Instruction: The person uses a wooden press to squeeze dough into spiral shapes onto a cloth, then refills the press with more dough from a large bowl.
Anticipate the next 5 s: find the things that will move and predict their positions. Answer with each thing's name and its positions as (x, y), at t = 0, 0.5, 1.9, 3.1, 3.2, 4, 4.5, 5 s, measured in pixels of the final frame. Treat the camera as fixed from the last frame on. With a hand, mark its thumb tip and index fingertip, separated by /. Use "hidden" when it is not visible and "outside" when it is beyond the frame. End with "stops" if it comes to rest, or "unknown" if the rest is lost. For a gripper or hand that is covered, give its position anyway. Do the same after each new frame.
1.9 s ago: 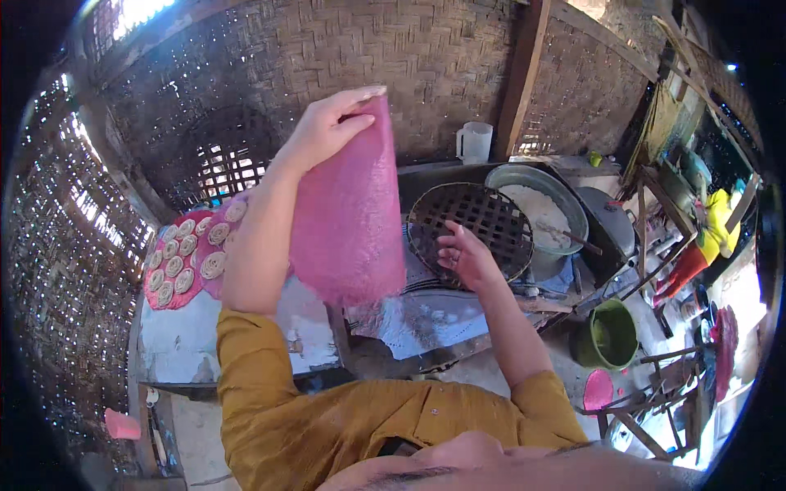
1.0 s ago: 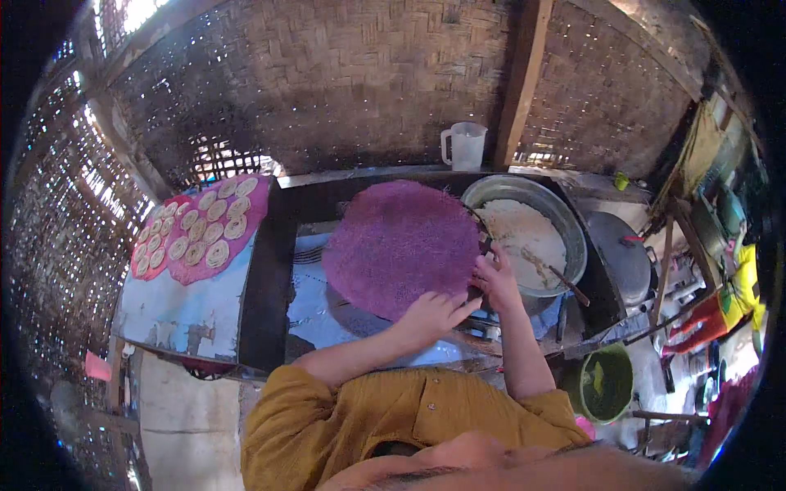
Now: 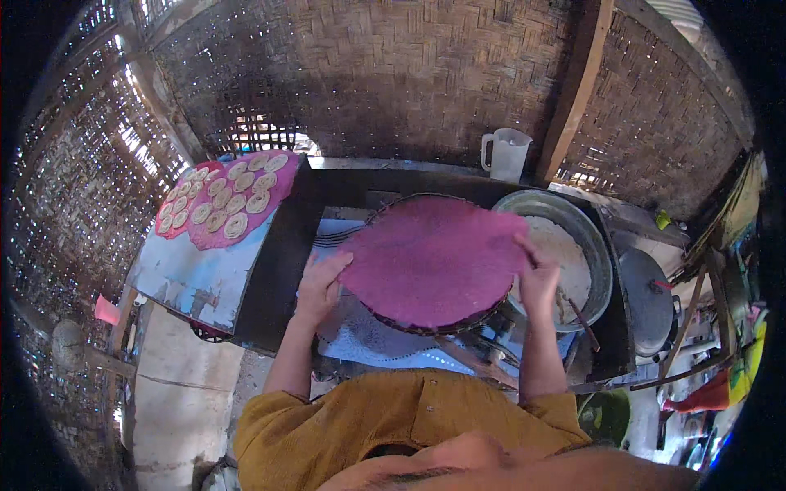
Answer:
round purple mesh cloth: (432, 261) (437, 222) (421, 247) stops
wooden press handle with white plunger: (473, 362) (473, 362) (491, 365) (465, 239) (466, 243) (473, 228) (482, 258) (484, 265)
dark wooden press handle with metal cylinder: (494, 347) (494, 347) (499, 356) (440, 259) (442, 263) (436, 235) (452, 256) (463, 269)
left hand: (339, 280)/(351, 259) (353, 254)/(351, 237) (351, 258)/(335, 227) (378, 162)/(416, 145) (376, 169)/(414, 150) (347, 134)/(392, 105) (360, 155)/(412, 132) (469, 270)/(474, 272)
right hand: (523, 256)/(520, 237) (490, 136)/(483, 120) (507, 404)/(525, 369) (509, 263)/(486, 283) (511, 271)/(490, 290) (528, 276)/(521, 278) (533, 309)/(521, 308) (529, 310)/(523, 307)

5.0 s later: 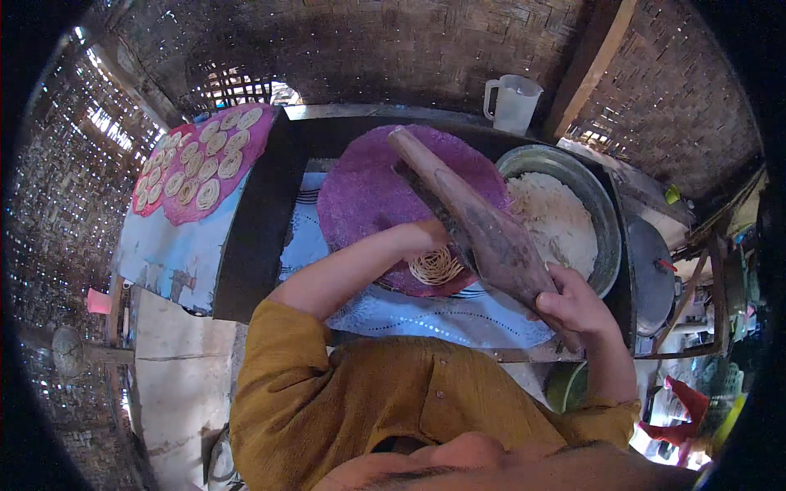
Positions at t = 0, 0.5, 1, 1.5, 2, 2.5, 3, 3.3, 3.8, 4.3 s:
wooden press handle with white plunger: (489, 239) (522, 215) (431, 202) (399, 204) (392, 205) (364, 200) (422, 221) (417, 214) (423, 195) (523, 183)
dark wooden press handle with metal cylinder: (464, 243) (495, 218) (410, 226) (387, 226) (380, 225) (355, 217) (408, 232) (408, 224) (411, 209) (503, 197)
left hand: (470, 236)/(475, 237) (445, 246)/(445, 239) (281, 102)/(336, 68) (269, 140)/(309, 108) (230, 133)/(269, 95) (198, 134)/(236, 94) (342, 140)/(385, 143) (406, 197)/(416, 204) (397, 219)/(399, 209) (414, 167)/(415, 170)
right hand: (537, 300)/(530, 290) (557, 276)/(540, 261) (488, 229)/(466, 245) (448, 221)/(449, 244) (454, 228)/(456, 232) (427, 229)/(435, 222) (475, 256)/(480, 250) (468, 251)/(472, 240) (469, 238)/(470, 226) (560, 230)/(534, 237)

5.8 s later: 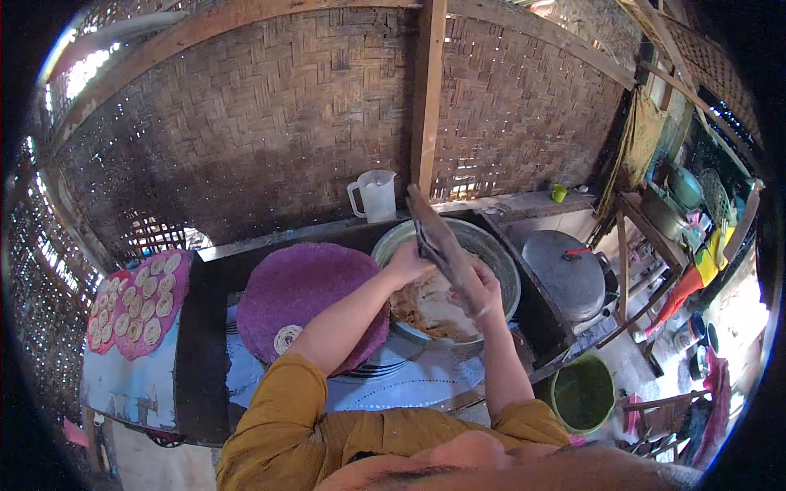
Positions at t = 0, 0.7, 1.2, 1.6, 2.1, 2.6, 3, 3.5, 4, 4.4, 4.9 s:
wooden press handle with white plunger: (445, 249) (306, 255) (256, 289) (246, 275) (257, 290) (257, 274) (259, 257) (262, 263) (281, 270) (255, 321) (459, 374)
dark wooden press handle with metal cylinder: (430, 252) (303, 275) (256, 305) (247, 292) (255, 305) (253, 286) (255, 270) (256, 278) (281, 290) (337, 324) (235, 297)
left hand: (441, 261)/(435, 249) (214, 210)/(244, 188) (175, 277)/(189, 249) (159, 266)/(175, 237) (157, 266)/(179, 242) (245, 268)/(259, 262) (248, 283)/(266, 286) (241, 332)/(223, 310) (300, 291)/(292, 272) (331, 337)/(334, 314) (273, 313)/(283, 289)
right hand: (465, 275)/(466, 262) (357, 267)/(349, 297) (290, 287)/(304, 307) (289, 278)/(304, 287) (304, 293)/(316, 299) (297, 286)/(308, 286) (296, 276)/(309, 275) (299, 284)/(308, 286) (247, 260)/(245, 199) (292, 361)/(276, 321) (468, 336)/(513, 285)

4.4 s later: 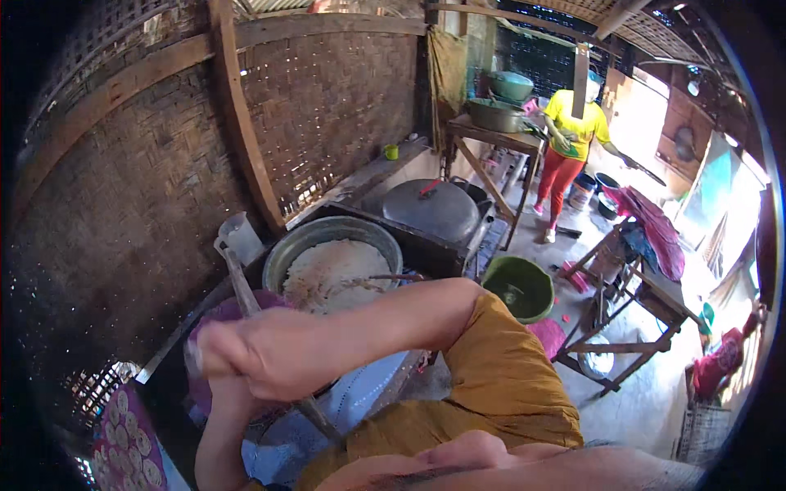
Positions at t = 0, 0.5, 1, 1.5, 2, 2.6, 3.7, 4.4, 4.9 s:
wooden press handle with white plunger: (209, 362) (371, 307) (336, 330) (289, 290) (158, 438) (172, 442) (332, 371) (329, 374) (341, 330)
dark wooden press handle with metal cylinder: (270, 344) (186, 372) (222, 373) (186, 407) outside outside (275, 443) (283, 441) (300, 296)
metal spoon with brown handle: hidden hidden hidden hidden (361, 300) (361, 300) hidden (344, 254) (369, 199)
left hand: (273, 358)/(263, 336) (220, 366)/(216, 343) (254, 357)/(230, 314) (212, 380)/(186, 349) outside outside (301, 409)/(252, 403) (306, 403)/(265, 402) (308, 292)/(291, 282)
right hand: (254, 379)/(223, 351) (357, 277)/(364, 223) (320, 320)/(339, 283) (311, 253)/(331, 237) (208, 401)/(186, 381) (223, 379)/(223, 370) (346, 247)/(346, 247) (334, 262)/(334, 262) (364, 219)/(357, 227)

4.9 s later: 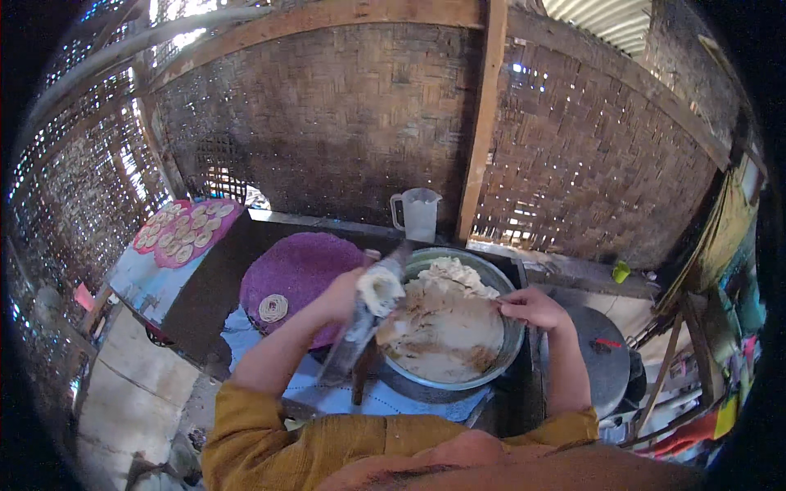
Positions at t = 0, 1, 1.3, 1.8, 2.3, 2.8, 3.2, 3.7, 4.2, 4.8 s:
wooden press handle with white plunger: (365, 356) (390, 343) (390, 347) (391, 338) (393, 346) (422, 331) (422, 327) (420, 329) (404, 335) (404, 348)
dark wooden press handle with metal cylinder: (375, 301) (410, 300) (421, 311) (388, 286) (420, 313) (414, 278) (416, 272) (420, 271) (380, 264) (309, 283)
metal spoon with brown handle: (501, 301) (511, 285) (483, 300) (492, 301) (479, 292) (499, 273) (509, 301) (467, 319) (481, 313) (511, 361)
left hand: (381, 306)/(385, 284) (407, 302)/(407, 285) (414, 313)/(413, 294) (401, 286)/(404, 277) (409, 312)/(411, 295) (402, 265)/(408, 262) (409, 251)/(421, 249) (422, 264)/(422, 258) (386, 274)/(397, 264) (335, 321)/(361, 253)
right hand: (501, 309)/(494, 308) (502, 291)/(508, 285) (460, 314)/(464, 309) (488, 308)/(496, 300) (468, 306)/(480, 295) (491, 298)/(498, 291) (502, 314)/(509, 310) (471, 333)/(484, 327) (476, 333)/(482, 327) (457, 359)/(383, 347)

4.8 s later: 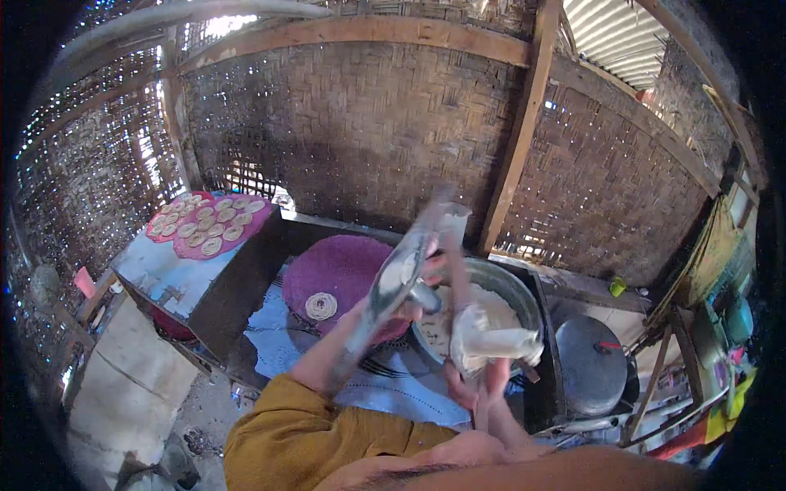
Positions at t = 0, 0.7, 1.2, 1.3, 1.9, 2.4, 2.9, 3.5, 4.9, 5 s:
round purple mesh cloth: (348, 287) (348, 287) (348, 287) (348, 287) (348, 287) (348, 287) (363, 303) (350, 297) stops
wooden press handle with white plunger: (469, 338) (469, 315) (465, 319) (468, 308) (415, 296) (331, 311) (223, 318) (354, 284) (386, 283) (382, 288)
dark wooden press handle with metal cylinder: (395, 280) (387, 318) (383, 308) (385, 307) (380, 314) (309, 320) (235, 335) (328, 300) (365, 296) (361, 298)
left hand: (427, 313)/(440, 254) (390, 338)/(396, 310) (380, 326)/(379, 312) (380, 322)/(378, 309) (377, 338)/(384, 316) (330, 333)/(322, 305) (260, 326)/(256, 301) (338, 317)/(336, 285) (299, 211)/(332, 196) (295, 214)/(329, 198)
right hand: (512, 345)/(453, 337) (437, 348)/(478, 304) (415, 353)/(471, 319) (421, 352)/(479, 309) (399, 355)/(426, 291) (393, 304)/(410, 267) (425, 315)/(425, 317) (422, 369)/(408, 358) (441, 342)/(431, 331) (439, 348)/(432, 335)

